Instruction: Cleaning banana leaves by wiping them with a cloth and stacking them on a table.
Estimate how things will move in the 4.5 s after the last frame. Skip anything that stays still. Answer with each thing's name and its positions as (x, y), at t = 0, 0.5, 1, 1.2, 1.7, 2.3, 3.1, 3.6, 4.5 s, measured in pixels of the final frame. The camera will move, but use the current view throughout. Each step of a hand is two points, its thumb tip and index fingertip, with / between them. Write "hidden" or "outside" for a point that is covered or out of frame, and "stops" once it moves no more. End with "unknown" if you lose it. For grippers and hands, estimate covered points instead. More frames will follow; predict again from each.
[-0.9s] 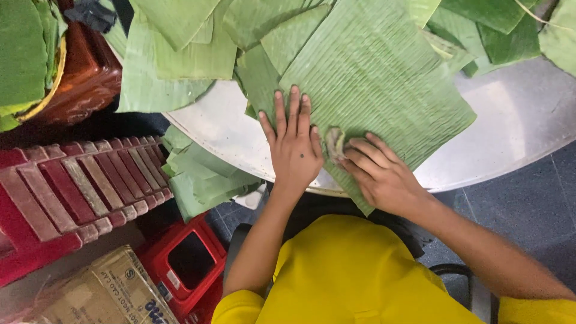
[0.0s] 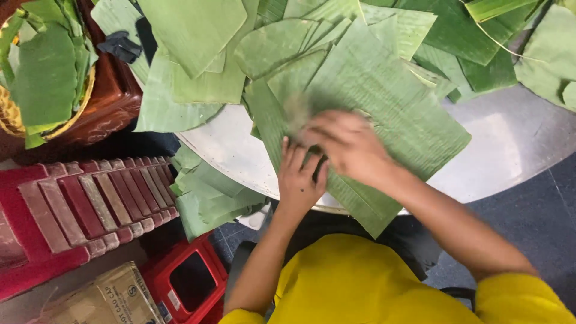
grey wiping cloth: (300, 111) (340, 47) (367, 74) (440, 54) (527, 98) (542, 109) (400, 112) (380, 156) (327, 118)
large square ribbed banana leaf: (385, 119) (385, 119) (385, 119) (385, 119) (398, 121) (377, 90) (370, 82) stops
left hand: (324, 159)/(321, 153) (325, 158)/(322, 148) (330, 157)/(324, 147) (330, 164)/(330, 153) (375, 193)/(375, 193) (317, 131)/(281, 118) (359, 164)/(353, 167) (359, 161)/(355, 164) (360, 161)/(358, 163)
right hand: (328, 145)/(315, 131) (353, 56)/(350, 48) (382, 106)/(382, 102) (453, 84)/(447, 64) (529, 125)/(533, 104) (547, 127)/(548, 119) (381, 145)/(383, 142) (384, 165)/(391, 174) (349, 105)/(353, 109)

